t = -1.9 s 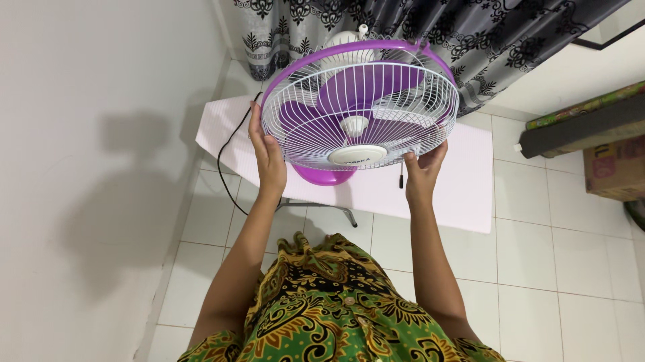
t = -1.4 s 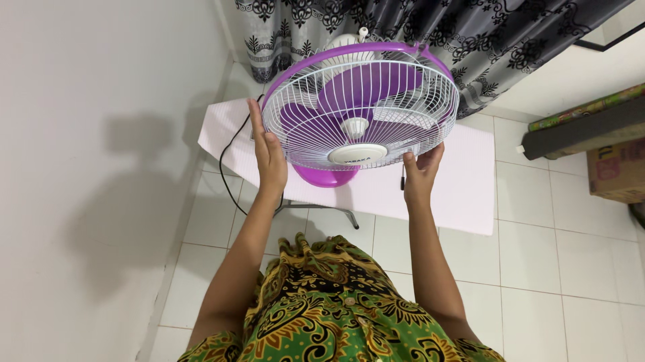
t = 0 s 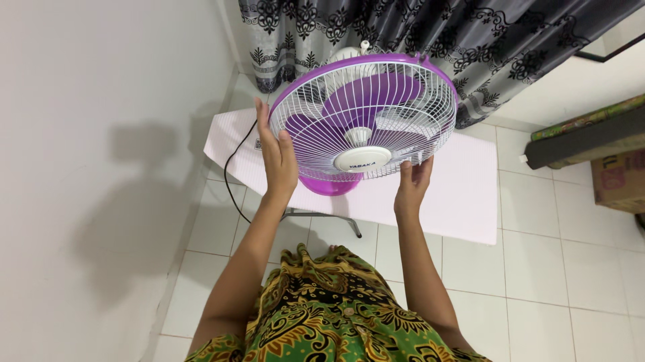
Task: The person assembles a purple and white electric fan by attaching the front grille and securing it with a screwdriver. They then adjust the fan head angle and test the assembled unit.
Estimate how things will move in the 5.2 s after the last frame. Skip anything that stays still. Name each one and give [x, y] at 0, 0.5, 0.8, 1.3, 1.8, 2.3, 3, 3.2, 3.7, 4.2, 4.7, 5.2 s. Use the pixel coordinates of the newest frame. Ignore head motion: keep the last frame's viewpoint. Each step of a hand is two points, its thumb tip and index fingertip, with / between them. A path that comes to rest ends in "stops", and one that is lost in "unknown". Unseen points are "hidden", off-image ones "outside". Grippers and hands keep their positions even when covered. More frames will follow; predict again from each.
left hand: [283, 131]/[265, 104] [281, 132]/[277, 129] [282, 127]/[279, 124] [286, 131]/[282, 129] [288, 127]/[270, 107] [282, 129]/[269, 119] [267, 147]/[292, 147] [275, 154]/[303, 152] [310, 183]/[306, 170] [310, 182]/[301, 164] [299, 184]/[315, 164] [300, 179]/[307, 164]
right hand: [406, 160]/[425, 143] [406, 159]/[425, 142] [407, 159]/[426, 142] [409, 155]/[427, 139] [409, 158]/[428, 144] [410, 158]/[428, 148] [409, 161]/[429, 153] [410, 162]/[428, 154] [409, 162]/[426, 154] [408, 163]/[425, 155] [406, 165]/[423, 157] [392, 174]/[426, 154]

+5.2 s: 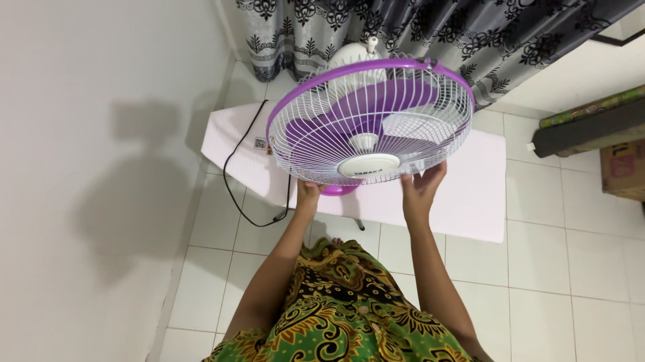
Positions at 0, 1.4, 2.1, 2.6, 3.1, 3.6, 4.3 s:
purple and white fan with wire grille: [369, 125] [369, 127] [375, 131] [368, 133] [357, 133] [355, 132] [347, 134]
left hand: [308, 178]/[314, 162] [312, 185]/[310, 172] [316, 187]/[313, 172] [310, 189]/[310, 177] [302, 178]/[266, 150] [342, 136]/[300, 72] [382, 131]/[369, 58]
right hand: [404, 174]/[439, 152] [362, 183]/[341, 177] [354, 192]/[342, 178] [434, 168]/[402, 155] [429, 169]/[403, 152] [422, 170]/[400, 153] [416, 171]/[393, 155]

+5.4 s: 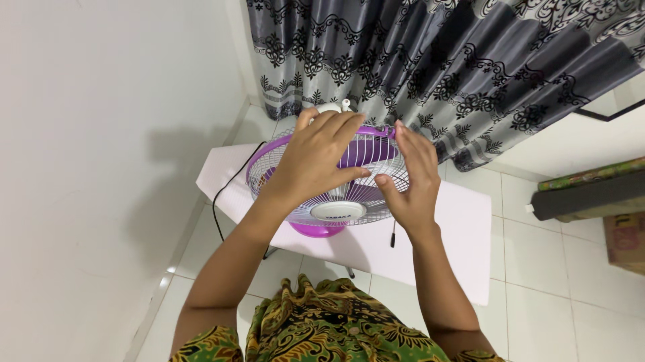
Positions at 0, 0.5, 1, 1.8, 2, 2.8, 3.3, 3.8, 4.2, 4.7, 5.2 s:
purple and white fan with wire grille: [333, 178] [338, 176] [343, 173] stops
small black-handled screwdriver: [393, 234] [393, 234] [393, 234] [398, 226] [431, 194] [378, 206] [399, 213] [434, 168] [436, 162] stops
left hand: [368, 177]/[361, 115] [370, 177]/[366, 116] [373, 176]/[368, 119] [371, 184]/[366, 119] [371, 183]/[365, 119] [371, 185]/[371, 125] [374, 185]/[372, 123] [373, 191]/[369, 132] stops
right hand: [373, 173]/[397, 130] [378, 171]/[399, 131] [460, 163]/[460, 145] [392, 220]/[396, 224] [430, 196]/[428, 195] [383, 221]/[376, 205] [412, 230]/[407, 225] [441, 178]/[443, 170] [442, 171]/[444, 163] [441, 170]/[442, 162] [442, 164]/[443, 158]

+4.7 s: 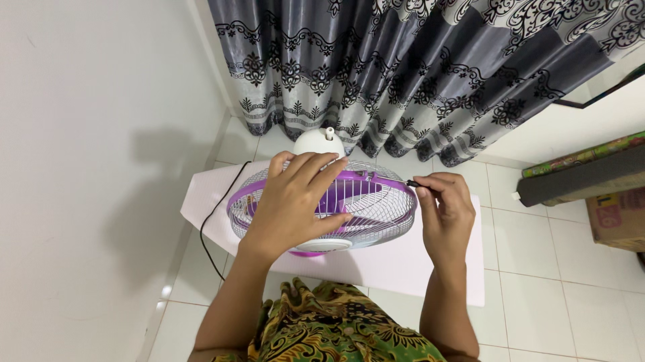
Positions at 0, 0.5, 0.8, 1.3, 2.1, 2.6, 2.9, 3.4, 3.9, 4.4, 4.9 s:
right hand: [420, 186]/[420, 179] [420, 181]/[420, 175] [416, 181]/[415, 175] [417, 179]/[413, 174] [423, 172]/[412, 174] [413, 178]/[412, 176] [416, 173]/[408, 176] [411, 181]/[412, 179] [401, 187]/[410, 177] [406, 184]/[409, 177] [408, 174]/[403, 178]

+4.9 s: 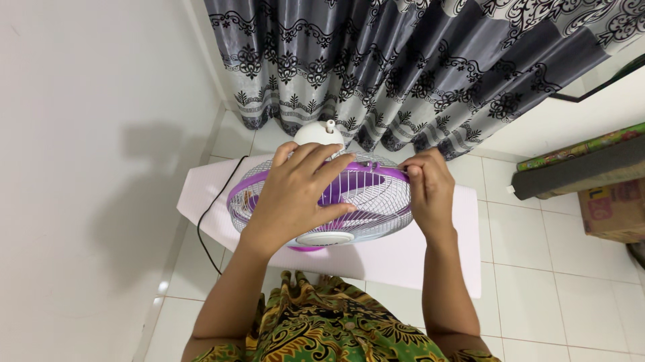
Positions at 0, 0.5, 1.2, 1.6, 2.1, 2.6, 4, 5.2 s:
right hand: [411, 162]/[406, 166] [409, 174]/[411, 168] [405, 174]/[412, 168] [413, 159]/[406, 162] [406, 171]/[415, 165] [413, 165]/[413, 161] [409, 175]/[417, 166] [418, 170]/[423, 170]

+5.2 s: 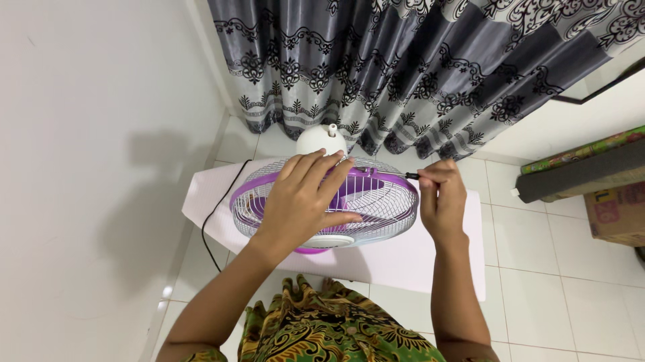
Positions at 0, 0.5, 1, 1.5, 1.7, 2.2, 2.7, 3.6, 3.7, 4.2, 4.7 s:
right hand: [420, 174]/[425, 174] [414, 172]/[415, 171] [410, 184]/[411, 158] [422, 168]/[419, 171] [420, 166]/[414, 174] [411, 185]/[417, 158] [425, 172]/[419, 178] [411, 178]/[415, 180] [415, 176]/[414, 179] [410, 186]/[420, 178] [418, 176]/[415, 182]

